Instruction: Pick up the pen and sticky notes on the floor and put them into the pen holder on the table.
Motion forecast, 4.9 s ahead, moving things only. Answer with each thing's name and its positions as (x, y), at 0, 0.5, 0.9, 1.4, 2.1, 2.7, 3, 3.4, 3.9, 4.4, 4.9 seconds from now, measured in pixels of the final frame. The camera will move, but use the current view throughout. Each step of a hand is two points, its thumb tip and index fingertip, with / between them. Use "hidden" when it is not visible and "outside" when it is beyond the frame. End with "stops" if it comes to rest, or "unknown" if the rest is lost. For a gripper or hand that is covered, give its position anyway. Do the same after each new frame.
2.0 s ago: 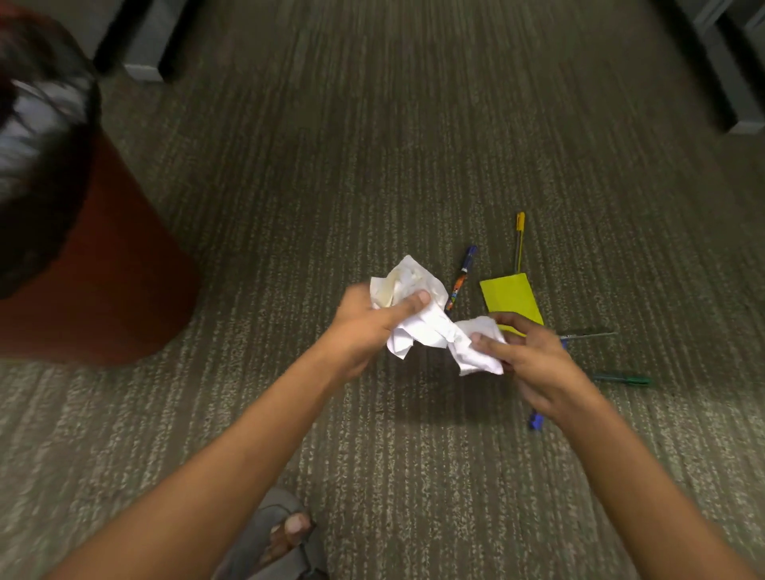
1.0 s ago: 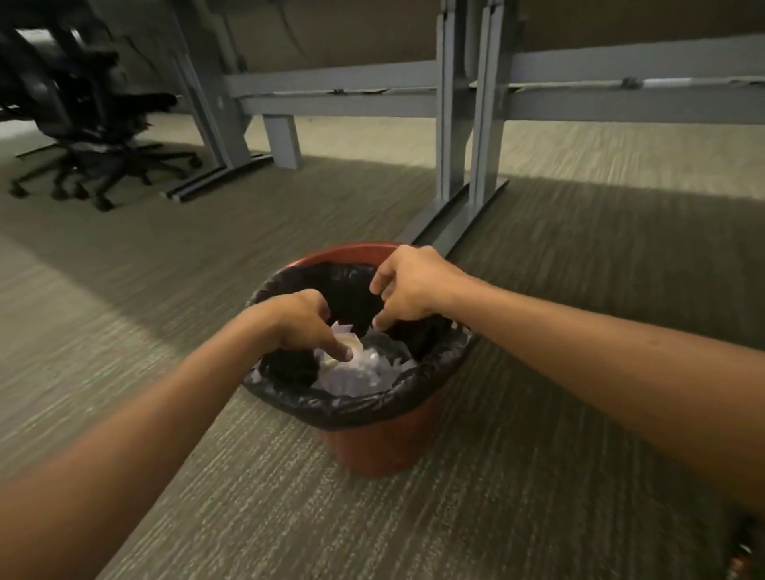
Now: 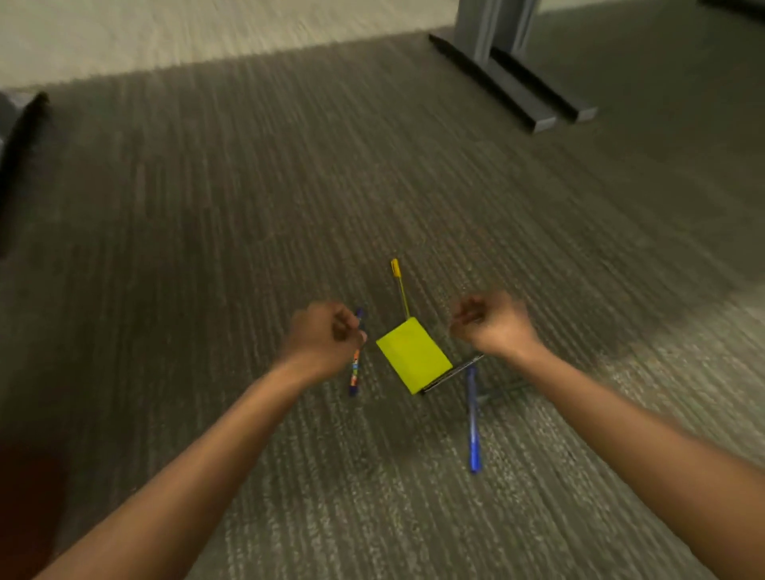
yellow sticky note pad: (415, 355) (410, 354) (428, 334) (560, 305) (586, 320) (643, 315) (638, 319) (608, 304) (592, 285) (611, 113) hidden
purple patterned pen: (356, 354) (357, 350) (356, 350) (401, 335) (478, 440) (531, 367) (541, 385) (396, 270) (402, 266) (365, 214) hidden
blue capped pen: (473, 419) (473, 419) (473, 419) (473, 419) (481, 419) (541, 362) (545, 377) (401, 262) (408, 259) (391, 121) hidden
green capped pen: (515, 387) (515, 387) (515, 387) (515, 387) (515, 387) (541, 375) (539, 368) (525, 351) (492, 312) (401, 202) hidden
yellow capped pen: (400, 287) (400, 287) (400, 287) (400, 287) (400, 287) (400, 287) (400, 287) (400, 287) (409, 271) (429, 176) hidden
left hand: (359, 338)/(356, 334) (371, 338)/(353, 335) (360, 350)/(347, 348) (406, 341)/(414, 338) (462, 421)/(483, 425) (525, 382)/(520, 366) (523, 377)/(517, 370) (403, 278)/(406, 281) (411, 274)/(415, 292) (431, 196)/(466, 134) unknown
right hand: (457, 329)/(453, 326) (420, 361)/(436, 339) (441, 332)/(446, 334) (561, 318)/(571, 322) (589, 332)/(593, 334) (647, 327)/(653, 333) (640, 331)/(645, 334) (608, 315)/(617, 320) (592, 298)/(595, 296) (645, 132)/(660, 124) unknown

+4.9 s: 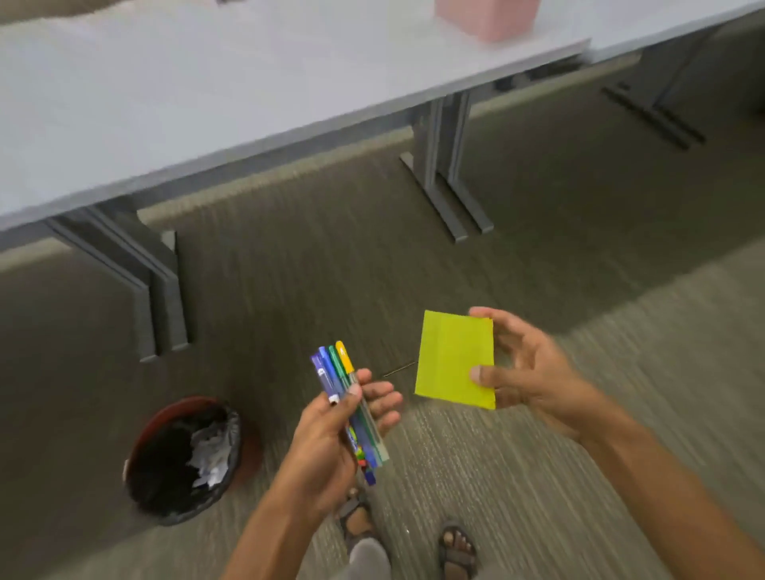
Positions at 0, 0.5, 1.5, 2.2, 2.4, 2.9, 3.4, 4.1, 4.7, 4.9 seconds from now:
yellow sticky note pad: (455, 359) (694, 327) outside outside outside outside outside outside stops
purple patterned pen: (342, 417) (463, 392) (484, 8) outside outside outside outside outside stops
blue capped pen: (348, 407) (482, 377) outside outside outside outside outside stops
green capped pen: (355, 404) (470, 368) (496, 5) outside outside outside outside stops
yellow capped pen: (361, 401) (564, 374) outside outside outside outside outside stops
left hand: (359, 387)/(374, 373) (498, 346)/(515, 314) outside outside outside outside outside outside outside (406, 24)/(421, 31)
right hand: (467, 382)/(467, 314) (746, 312)/(684, 253) outside outside outside outside outside outside outside outside

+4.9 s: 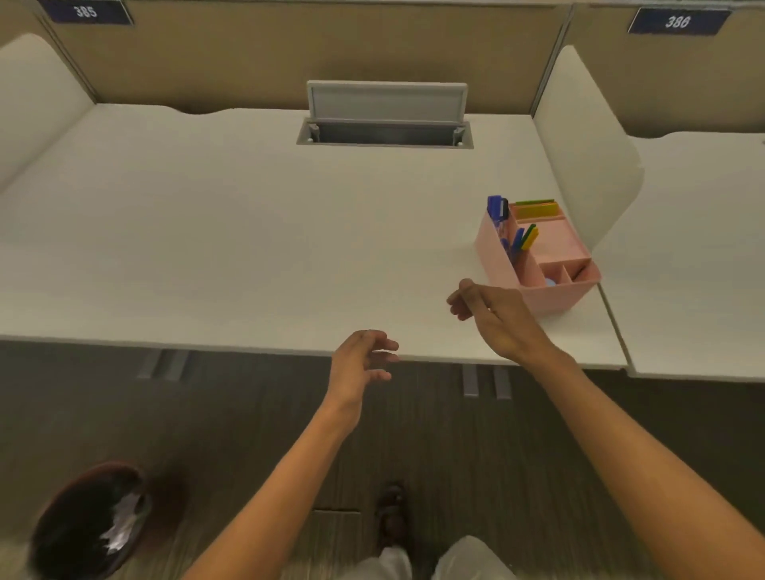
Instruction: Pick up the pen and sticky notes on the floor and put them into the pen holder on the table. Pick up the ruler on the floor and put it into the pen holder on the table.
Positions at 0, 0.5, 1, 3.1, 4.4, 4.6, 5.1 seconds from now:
thin dark metallic stick: (337, 511) (337, 511) (337, 511) (338, 524) (545, 381) (592, 285) (614, 237)
left hand: (369, 333)/(388, 338) (251, 527)/(266, 538) (273, 557)/(274, 567) (312, 536)/(318, 522) (449, 432)/(467, 397) (522, 320)/(529, 312) (585, 273)/(569, 257)
right hand: (463, 277)/(446, 302) (367, 479)/(360, 499) (331, 536)/(328, 538) (362, 528)/(371, 530) (595, 370)/(647, 354) (642, 256)/(689, 243) (639, 207)/(656, 197)

